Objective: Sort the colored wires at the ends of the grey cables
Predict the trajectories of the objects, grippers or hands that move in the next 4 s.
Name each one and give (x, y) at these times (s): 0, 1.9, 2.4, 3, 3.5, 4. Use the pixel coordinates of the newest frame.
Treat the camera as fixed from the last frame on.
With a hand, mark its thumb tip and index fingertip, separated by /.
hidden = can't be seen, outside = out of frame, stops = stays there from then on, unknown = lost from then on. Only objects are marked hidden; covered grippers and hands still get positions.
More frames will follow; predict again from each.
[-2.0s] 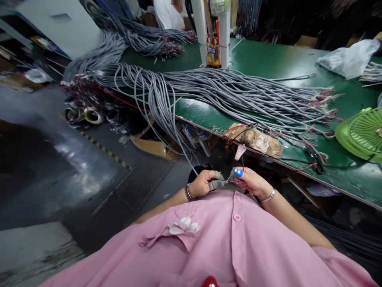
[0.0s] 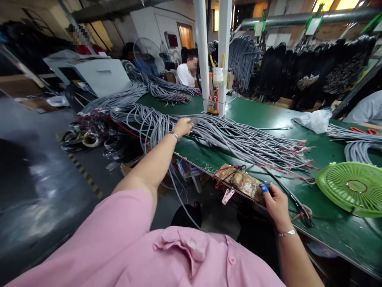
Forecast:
bunch of grey cables with colored wire ends: (194, 128) (220, 157) (199, 128) (203, 206) (177, 224) (186, 219)
left hand: (173, 125)/(171, 129) (207, 173)/(207, 172) (194, 131)/(199, 136) (188, 216)/(183, 215) (160, 245)/(162, 240) (180, 269)/(185, 249)
right hand: (240, 187)/(239, 190) (241, 191)/(243, 197) (239, 190)/(239, 191) (207, 182)/(205, 169) (184, 254)/(180, 262) (194, 255)/(190, 260)

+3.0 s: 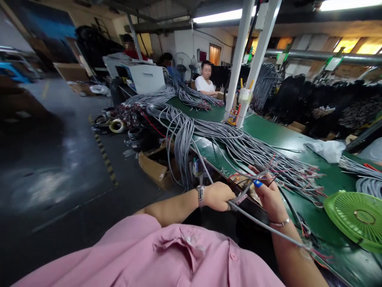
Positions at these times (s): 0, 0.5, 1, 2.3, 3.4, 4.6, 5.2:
bunch of grey cables with colored wire ends: (226, 199) (203, 209) (208, 209) (197, 200) (193, 198) (199, 192) (189, 182)
left hand: (210, 206)/(205, 205) (186, 224)/(187, 220) (200, 247)/(204, 233) (199, 210)/(199, 209) (193, 213)/(189, 209) (172, 192)/(170, 197) (167, 198)/(170, 202)
right hand: (233, 180)/(229, 171) (214, 227)/(207, 235) (216, 235)/(210, 240) (196, 211)/(196, 212) (201, 205)/(200, 211) (190, 216)/(188, 212) (174, 197)/(176, 187)

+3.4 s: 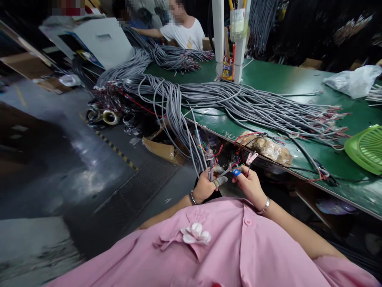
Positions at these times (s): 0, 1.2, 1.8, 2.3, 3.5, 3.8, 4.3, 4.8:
bunch of grey cables with colored wire ends: (202, 163) (208, 157) (193, 148) (196, 157) (201, 158) (200, 152) (199, 150) (205, 157)
left hand: (205, 178)/(200, 174) (177, 162)/(176, 167) (174, 169)/(178, 172) (187, 195)/(184, 191) (195, 188)/(197, 185) (180, 168)/(182, 170) (177, 172)/(182, 173) (198, 192)/(204, 187)
right hand: (211, 169)/(212, 174) (201, 181)/(198, 178) (179, 167)/(179, 156) (186, 165)/(189, 163) (218, 165)/(222, 173) (212, 182)/(206, 184) (185, 173)/(179, 170) (208, 178)/(211, 183)

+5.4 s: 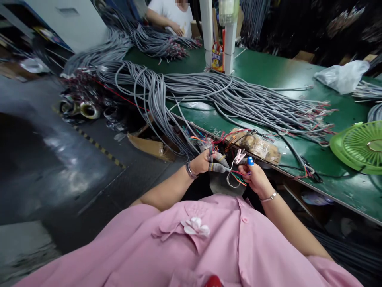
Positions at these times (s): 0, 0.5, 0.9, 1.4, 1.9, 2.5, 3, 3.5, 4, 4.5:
bunch of grey cables with colored wire ends: (195, 145) (201, 146) (202, 147) (203, 149) (204, 155) (200, 161) (194, 148) (201, 148) stops
left hand: (201, 171)/(204, 166) (208, 163)/(207, 162) (209, 163)/(208, 162) (209, 166)/(208, 166) (201, 187)/(204, 183) (200, 190)/(200, 187) (196, 171)/(198, 168) (207, 163)/(207, 162) (208, 164)/(207, 164) (205, 168)/(205, 168)
right hand: (226, 158)/(219, 170) (223, 150)/(215, 158) (222, 149)/(215, 156) (224, 149)/(217, 157) (226, 159)/(217, 165) (205, 185)/(212, 190) (228, 157)/(221, 168) (223, 152)/(220, 160) (223, 151)/(217, 155) (229, 156)/(217, 162)

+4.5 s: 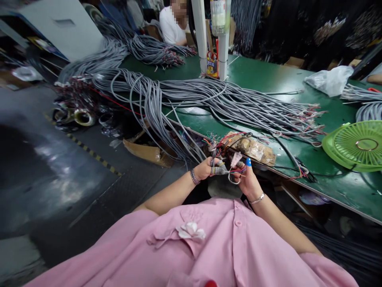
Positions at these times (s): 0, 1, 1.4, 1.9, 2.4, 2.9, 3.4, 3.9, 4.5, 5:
bunch of grey cables with colored wire ends: (198, 153) (190, 155) (191, 155) (190, 160) (192, 163) (197, 161) (192, 156) (199, 156) (203, 160) (204, 162)
left hand: (201, 171)/(201, 171) (195, 179)/(196, 176) (194, 179)/(195, 177) (198, 179)/(197, 178) (188, 192)/(187, 203) (201, 192)/(198, 193) (198, 174)/(195, 173) (208, 171)/(205, 171) (210, 173)/(205, 173) (208, 180)/(205, 179)
right hand: (224, 159)/(213, 164) (219, 159)/(212, 168) (221, 156)/(213, 165) (211, 179)/(203, 175) (199, 201)/(198, 199) (212, 188)/(212, 192) (227, 160)/(223, 169) (215, 156)/(216, 163) (218, 154)/(215, 162) unknown

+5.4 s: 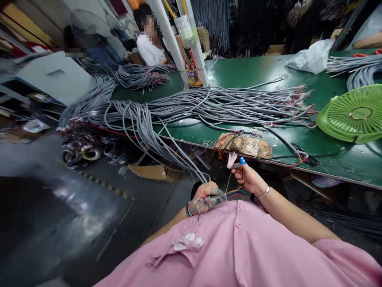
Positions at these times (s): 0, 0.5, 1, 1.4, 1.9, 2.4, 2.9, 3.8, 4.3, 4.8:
pink clip tool: (232, 159) (229, 160) (227, 160) (230, 162) (229, 159) (220, 156) stops
bunch of grey cables with colored wire ends: (198, 173) (193, 166) (193, 165) (195, 165) (194, 175) (180, 168) (180, 172) (181, 172) (185, 167) (182, 165)
left hand: (199, 197)/(199, 196) (198, 181)/(199, 181) (201, 176)/(201, 175) (205, 177)/(202, 178) (195, 196)/(196, 196) (189, 183)/(188, 188) (195, 196)/(194, 192) (186, 191)/(190, 191) (144, 176)/(151, 181) (177, 185)/(184, 179)
right hand: (217, 158)/(212, 167) (210, 155)/(208, 164) (210, 155)/(207, 163) (211, 154)/(208, 163) (216, 159)/(210, 167) (194, 185)/(194, 182) (192, 180)/(196, 182) (185, 186)/(188, 180) (186, 179)/(188, 175) (182, 185)/(187, 178)

